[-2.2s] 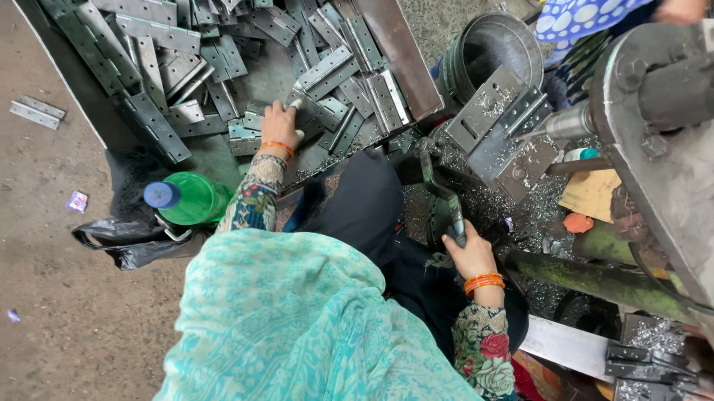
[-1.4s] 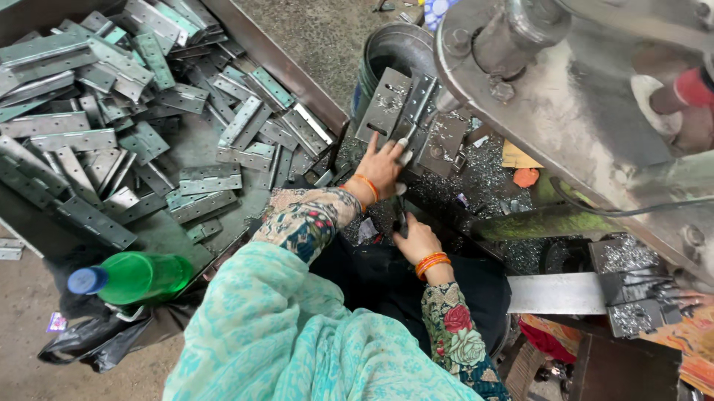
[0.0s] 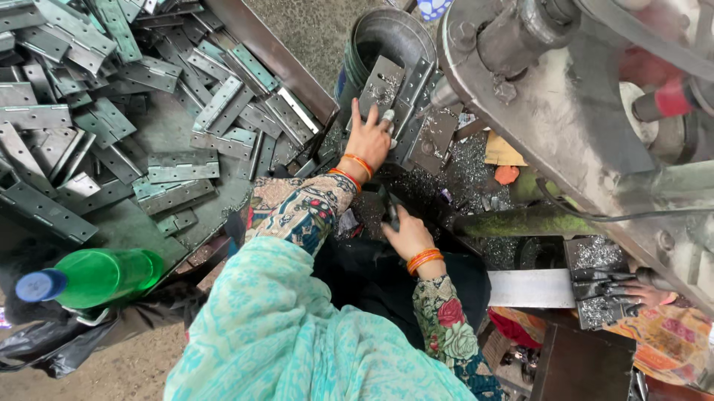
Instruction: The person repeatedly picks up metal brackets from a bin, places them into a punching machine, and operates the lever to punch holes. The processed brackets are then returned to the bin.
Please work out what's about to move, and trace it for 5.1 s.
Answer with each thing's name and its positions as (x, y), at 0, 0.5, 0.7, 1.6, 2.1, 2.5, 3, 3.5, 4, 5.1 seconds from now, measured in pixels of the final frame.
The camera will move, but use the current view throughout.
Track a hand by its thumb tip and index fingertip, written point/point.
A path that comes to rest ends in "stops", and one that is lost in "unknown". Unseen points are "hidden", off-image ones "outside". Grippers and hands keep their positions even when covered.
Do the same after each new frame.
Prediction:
metal press lever: (388, 204) (380, 219) (378, 213) (382, 216) (378, 220) (382, 207) (384, 206) (393, 211) (393, 211) (383, 213)
steel hinge bracket: (399, 116) (404, 108) (403, 105) (410, 105) (414, 91) (409, 92) (395, 142) (402, 153) (396, 140) (404, 120)
left hand: (387, 142)/(387, 131) (393, 128)/(386, 124) (387, 137)/(384, 132) (398, 139)/(394, 133) (401, 122)/(396, 116) (393, 130)/(389, 122) (372, 173)/(372, 163) (389, 148)/(384, 138) (375, 130)/(376, 109) (388, 151)/(385, 142)
right hand: (384, 229)/(398, 209) (371, 240)/(387, 217) (369, 238)/(385, 217) (375, 237)/(390, 215) (368, 242)/(388, 221) (378, 232)/(392, 211) (379, 231)/(392, 210) (406, 197)/(423, 175) (412, 176)/(416, 163) (374, 239)/(393, 214)

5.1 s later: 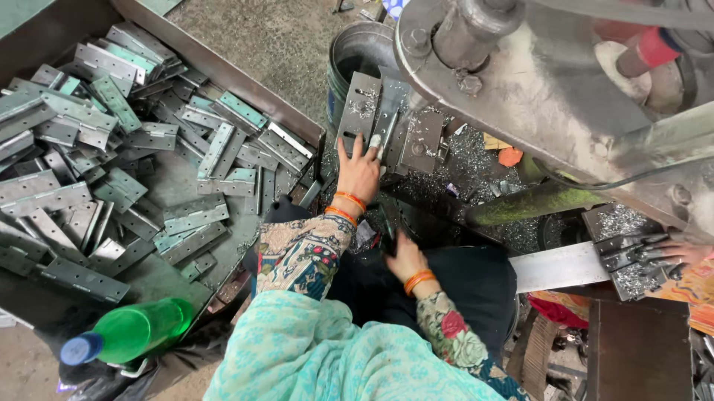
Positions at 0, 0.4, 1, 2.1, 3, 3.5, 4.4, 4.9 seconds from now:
metal press lever: (389, 225) (386, 235) (387, 221) (386, 227) (376, 205) (378, 212) (388, 218) (385, 232)
steel hinge bracket: (387, 134) (388, 121) (387, 115) (390, 96) (387, 101) (387, 101) (387, 101) (391, 85)
steel hinge bracket: (195, 213) (195, 213) (195, 213) (195, 213) (183, 233) (230, 202) (377, 138) (378, 127)
left hand: (379, 165)/(376, 157) (381, 152)/(377, 146) (384, 147)/(381, 142) (385, 140)/(377, 129) (210, 211)/(203, 202) (226, 193)/(220, 182) (380, 174)/(380, 168) (382, 168)/(384, 159)
right hand: (385, 251)/(399, 223) (381, 254)/(397, 229) (385, 250)/(397, 224) (381, 256)/(394, 233) (388, 234)/(398, 211) (383, 238)/(391, 215) (386, 243)/(398, 217) (377, 255)/(391, 229)

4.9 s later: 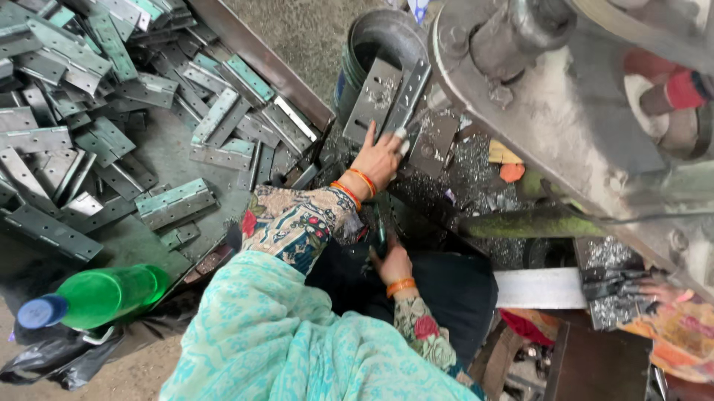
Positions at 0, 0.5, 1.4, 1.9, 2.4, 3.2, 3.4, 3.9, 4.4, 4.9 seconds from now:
metal press lever: (380, 228) (385, 217) (378, 233) (384, 210) (380, 224) (381, 225) (386, 226) (410, 200) (419, 215) (419, 215)
steel hinge bracket: (397, 120) (398, 114) (405, 121) (404, 97) (404, 100) (390, 139) (395, 159) (420, 180) (442, 163) (431, 145)
left hand: (390, 164)/(393, 154) (392, 149)/(390, 141) (395, 146)/(393, 142) (397, 132)/(392, 125) (394, 131)/(392, 121) (373, 166)/(372, 155) (365, 179)/(365, 171) (371, 154)/(377, 139) (366, 141)/(368, 135) (358, 144)/(358, 120)
right hand: (368, 250)/(387, 226) (382, 244)/(395, 224) (369, 256)/(386, 236) (383, 234)/(398, 213) (375, 244)/(391, 223) (375, 239)/(391, 215) (375, 238)/(391, 219) (383, 216)/(394, 215) (420, 171)/(442, 166) (390, 177)/(390, 168)

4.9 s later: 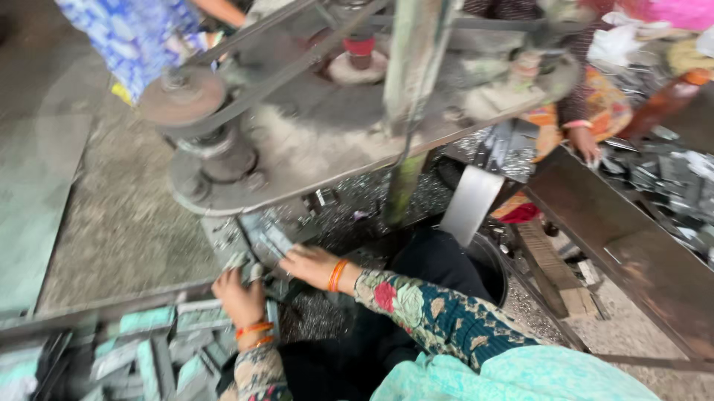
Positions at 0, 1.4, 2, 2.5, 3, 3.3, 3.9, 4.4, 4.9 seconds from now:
metal press lever: (303, 294) (329, 289) (330, 291) (333, 298) (318, 287) (333, 302) (323, 301) (315, 295) (334, 312)
steel hinge bracket: (271, 242) (282, 229) (278, 222) (276, 225) (269, 222) (271, 220) (269, 211) (267, 213) (264, 221)
left hand: (258, 272)/(239, 260) (295, 256)/(281, 243) (288, 257)/(281, 246) (288, 254)/(281, 248) (282, 248)/(276, 242) (282, 245)/(276, 241) (280, 234)/(277, 231) (282, 239)/(279, 238) (286, 249)/(277, 243)
right hand: (294, 269)/(287, 264) (352, 301)/(349, 272) (350, 301)/(346, 274) (354, 310)/(349, 279) (345, 294)/(345, 272) (356, 314)/(351, 284) (352, 312)/(346, 281) (345, 297)/(339, 268) (354, 319)/(349, 289)

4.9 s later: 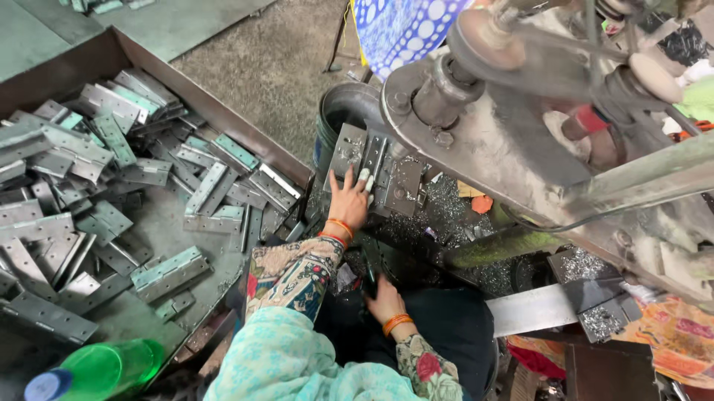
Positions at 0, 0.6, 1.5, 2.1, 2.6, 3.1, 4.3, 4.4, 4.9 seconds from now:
metal press lever: (369, 273) (371, 267) (368, 236) (367, 235) (366, 232) (374, 242) (375, 243) (375, 243) (375, 255)
steel hinge bracket: (376, 160) (390, 138) hidden hidden hidden hidden hidden hidden hidden
steel hinge bracket: (170, 274) (170, 274) (187, 260) (210, 273) (243, 168) (374, 177) (378, 144) (378, 144) (383, 133)
left hand: (371, 195)/(367, 184) (381, 170)/(378, 162) (198, 248)/(177, 239) (209, 246)/(195, 238) (246, 181)/(235, 165) (363, 226)/(361, 204) (368, 206)/(378, 179) (368, 203)/(381, 176) (368, 192)/(362, 182)
right hand: (363, 290)/(378, 267) (365, 282)/(382, 262) (368, 267)/(380, 255) (366, 264)/(379, 252) (365, 263)/(378, 248) (371, 263)/(383, 243) (373, 267)/(386, 246) (372, 269)/(385, 248) (368, 276)/(383, 254)

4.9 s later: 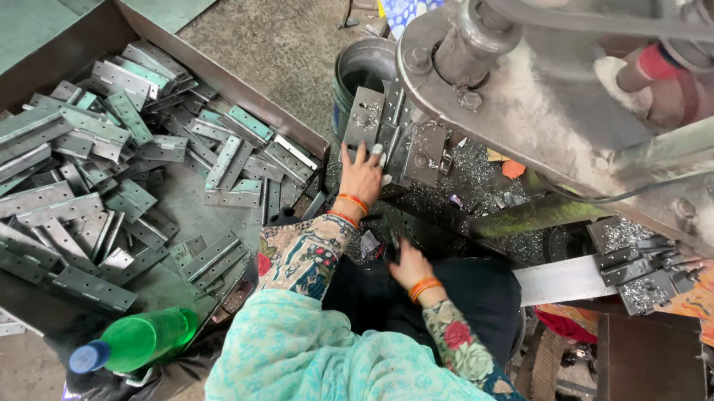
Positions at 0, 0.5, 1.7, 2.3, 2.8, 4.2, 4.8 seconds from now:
metal press lever: (393, 238) (389, 254) (393, 233) (392, 235) (390, 232) (392, 210) (390, 242)
steel hinge bracket: (395, 111) (390, 142) (392, 127) (392, 117) (381, 160) (384, 156) (388, 141)
left hand: (383, 174)/(376, 164) (383, 169)/(379, 162) (391, 161)/(383, 151) (388, 154)/(380, 148) (374, 192)/(370, 186) (379, 191)/(373, 176) (376, 180)/(376, 172)
right hand: (386, 260)/(401, 238) (382, 269)/(397, 248) (390, 254)/(402, 233) (387, 260)/(399, 236) (387, 252)/(399, 230) (390, 218)/(397, 191) (384, 266)/(398, 245)

